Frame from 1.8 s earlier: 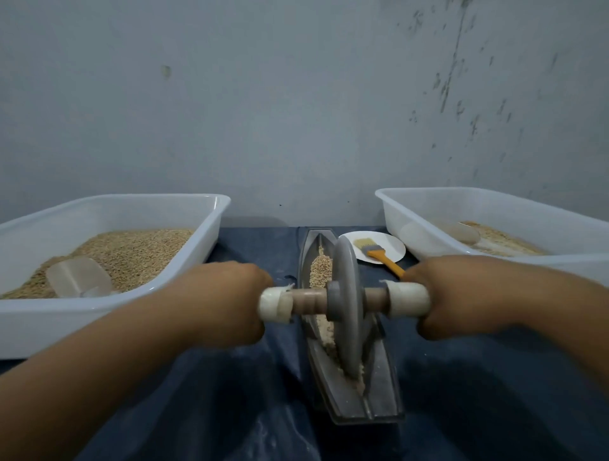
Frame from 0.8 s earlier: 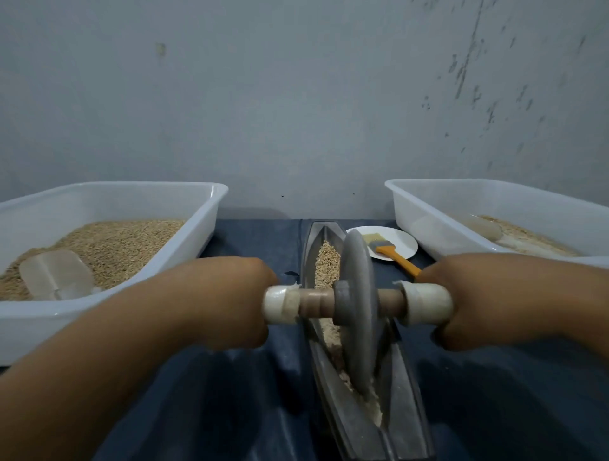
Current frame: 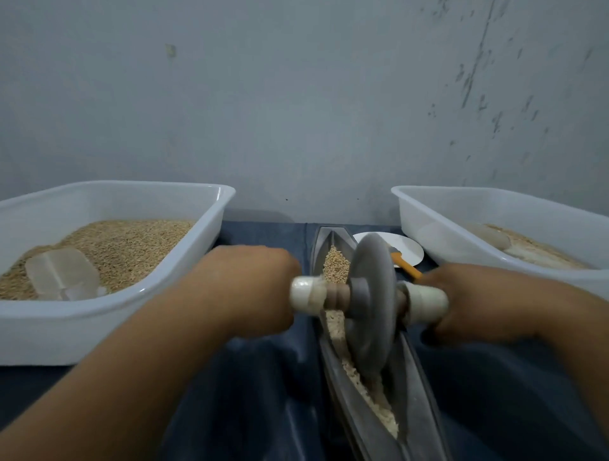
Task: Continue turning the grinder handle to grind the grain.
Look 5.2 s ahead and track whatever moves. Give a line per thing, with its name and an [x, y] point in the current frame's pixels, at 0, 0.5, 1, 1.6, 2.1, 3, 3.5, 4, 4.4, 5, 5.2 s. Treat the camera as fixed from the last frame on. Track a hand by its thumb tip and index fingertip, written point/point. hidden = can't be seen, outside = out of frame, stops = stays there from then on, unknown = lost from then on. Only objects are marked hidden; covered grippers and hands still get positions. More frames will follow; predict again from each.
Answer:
metal grinding wheel with axle handles: [370, 300] [377, 316] [357, 284] [351, 279] [364, 294] [349, 271] [362, 296] [388, 325] [348, 278] [350, 272] [359, 290]
left hand: [284, 295]/[285, 286] [276, 342]/[286, 323] [289, 292]/[290, 284] [293, 282]/[291, 273] [291, 297]/[288, 285] [294, 273]/[290, 266] [286, 303]/[284, 291] [275, 349]/[296, 324] [292, 285]/[290, 277] [294, 272]/[289, 268] [290, 302]/[291, 293]
right hand: [423, 332]/[412, 310] [454, 358]/[432, 327] [415, 300]/[413, 288] [408, 285]/[405, 271] [420, 316]/[414, 295] [407, 278]/[403, 268] [423, 321]/[415, 301] [473, 375]/[440, 331] [410, 291]/[409, 279] [402, 277]/[401, 266] [427, 324]/[421, 303]

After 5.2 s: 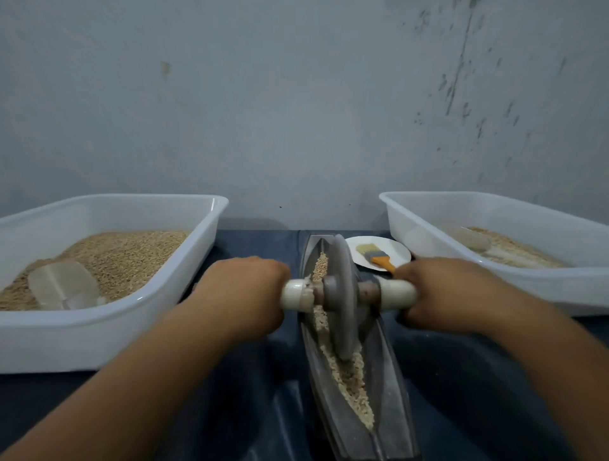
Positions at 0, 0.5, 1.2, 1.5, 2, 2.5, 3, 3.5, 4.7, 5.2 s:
metal grinding wheel with axle handles: [343, 294] [338, 278] [336, 282] [356, 319] [347, 305] [337, 281] [342, 291] [354, 318] [350, 316] [338, 293]
left hand: [278, 307]/[279, 298] [288, 274]/[284, 273] [287, 285]/[282, 279] [281, 345]/[282, 326] [286, 318]/[284, 304] [287, 278]/[284, 273] [292, 292]/[285, 287] [289, 337]/[290, 321] [284, 331]/[288, 319] [293, 301]/[287, 294]
right hand: [405, 324]/[400, 304] [386, 284]/[374, 264] [388, 292]/[387, 282] [427, 367]/[405, 324] [414, 338]/[407, 314] [387, 295]/[391, 282] [394, 302]/[387, 284] [424, 353]/[407, 320] [418, 350]/[408, 319] [397, 314]/[399, 296]

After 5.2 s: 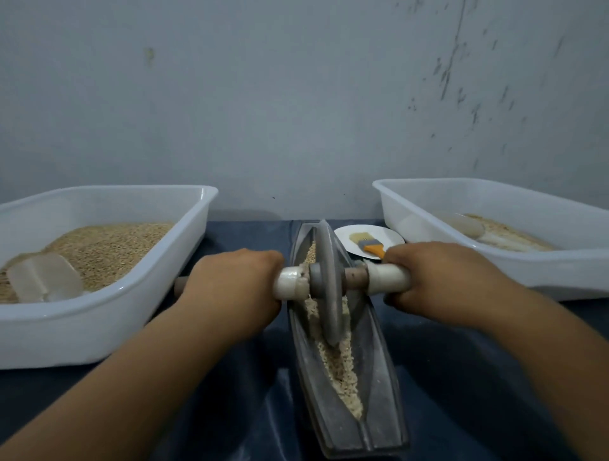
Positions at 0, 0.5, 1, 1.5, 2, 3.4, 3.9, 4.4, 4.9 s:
metal grinding wheel with axle handles: [328, 280] [327, 272] [341, 296] [347, 307] [334, 285] [345, 303] [326, 271] [331, 280] [348, 309]
left hand: [282, 289]/[276, 283] [281, 271]/[273, 269] [276, 298]/[270, 291] [268, 342]/[273, 318] [271, 305]/[271, 292] [269, 321]/[274, 303] [263, 272]/[257, 267] [267, 287]/[263, 278] [261, 338]/[276, 311]
right hand: [389, 300]/[391, 282] [378, 275]/[375, 261] [392, 308]/[389, 288] [425, 348]/[405, 314] [399, 313]/[396, 293] [427, 339]/[411, 310] [387, 289]/[396, 277] [380, 292]/[382, 273] [424, 354]/[404, 311]

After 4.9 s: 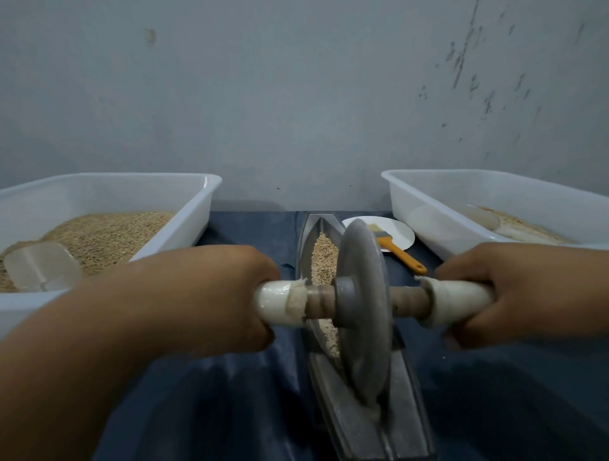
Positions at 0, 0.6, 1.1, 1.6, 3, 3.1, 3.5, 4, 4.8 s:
metal grinding wheel with axle handles: [363, 303] [360, 303] [343, 269] [337, 264] [338, 265] [342, 273] [351, 288] [372, 309] [358, 297]
left hand: [269, 333]/[286, 305] [275, 346]/[284, 313] [281, 283]/[280, 274] [286, 267]/[282, 262] [269, 267]/[264, 263] [265, 284]/[266, 276] [262, 292]/[266, 280] [256, 342]/[271, 309] [261, 323]/[271, 300]
right hand: [447, 353]/[421, 307] [461, 351]/[427, 304] [415, 300]/[413, 278] [392, 269]/[388, 258] [390, 275]/[391, 262] [407, 305]/[407, 284] [407, 305]/[404, 281] [469, 364]/[427, 314] [436, 337]/[416, 300]

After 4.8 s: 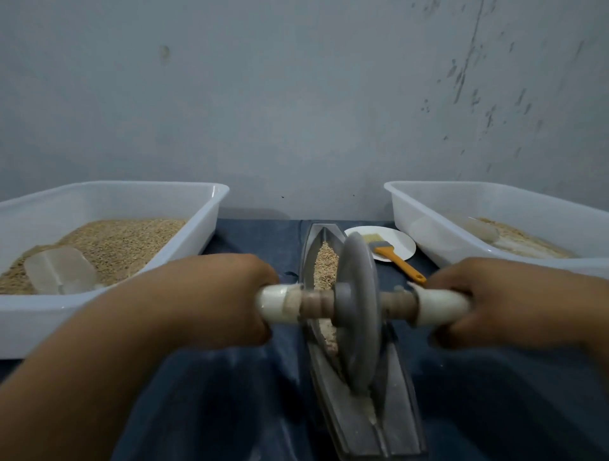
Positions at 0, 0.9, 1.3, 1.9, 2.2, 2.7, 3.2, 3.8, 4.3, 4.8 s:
metal grinding wheel with axle handles: [358, 305] [338, 267] [372, 315] [361, 309] [346, 291] [369, 315] [349, 300] [343, 292] [339, 270] [347, 287]
left hand: [265, 329]/[275, 307] [270, 277]/[269, 272] [266, 340]/[283, 314] [267, 325]/[281, 307] [265, 309]/[267, 294] [264, 339]/[278, 313] [266, 321]/[271, 306] [267, 308]/[270, 293] [278, 275]/[275, 269] [277, 294]/[277, 281]
right hand: [432, 345]/[414, 310] [391, 276]/[388, 262] [452, 365]/[421, 323] [448, 359]/[423, 323] [404, 310]/[399, 286] [453, 361]/[423, 323] [429, 332]/[412, 302] [418, 317]/[407, 292] [392, 278]/[384, 261] [403, 307]/[394, 285]

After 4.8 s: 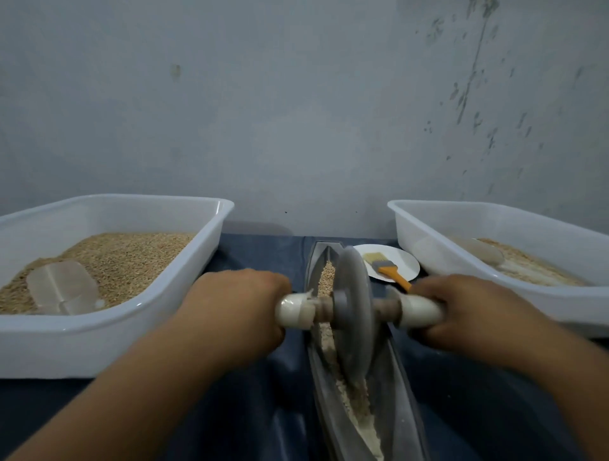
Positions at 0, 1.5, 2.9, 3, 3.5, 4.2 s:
metal grinding wheel with axle handles: [352, 311] [346, 300] [357, 326] [368, 337] [357, 325] [369, 339]
left hand: [281, 315]/[282, 303] [274, 314]/[273, 307] [280, 344]/[291, 327] [287, 355]/[301, 331] [286, 331]/[288, 322] [288, 362]/[302, 336]
right hand: [410, 333]/[400, 309] [413, 325]/[416, 314] [433, 368]/[427, 342] [445, 388]/[428, 353] [433, 374]/[427, 346] [467, 404]/[433, 354]

